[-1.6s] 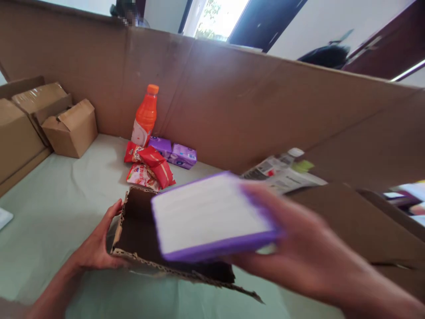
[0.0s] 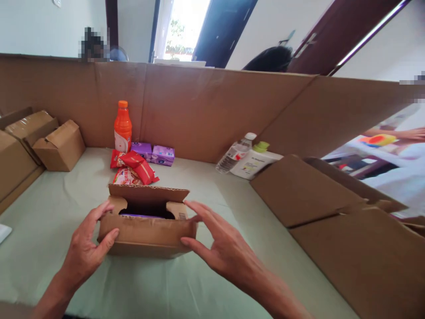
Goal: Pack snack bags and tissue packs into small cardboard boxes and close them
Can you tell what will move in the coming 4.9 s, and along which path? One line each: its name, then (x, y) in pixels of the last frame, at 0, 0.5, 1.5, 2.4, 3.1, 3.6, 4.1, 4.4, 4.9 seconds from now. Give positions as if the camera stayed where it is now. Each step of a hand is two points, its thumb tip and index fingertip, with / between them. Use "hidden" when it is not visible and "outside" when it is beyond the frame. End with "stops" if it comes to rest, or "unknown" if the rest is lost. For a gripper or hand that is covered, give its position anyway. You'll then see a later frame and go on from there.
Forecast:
small taped cardboard box: (149, 227) (150, 224) (37, 208) (56, 171) stops
small cardboard box with torn flaps: (362, 261) (362, 261) (362, 261) (362, 261) (254, 245) (181, 233) (163, 225) (149, 211) (152, 207)
left hand: (114, 227)/(110, 203) (117, 229)/(125, 210) (40, 224)/(33, 211) (86, 214)/(65, 195) (158, 277)/(169, 248) (137, 268)/(125, 204) (131, 254)/(122, 197) (122, 249)/(113, 199) (118, 245)/(113, 201)
right hand: (185, 232)/(182, 201) (182, 243)/(180, 211) (89, 195)/(87, 181) (94, 218)/(90, 210) unknown

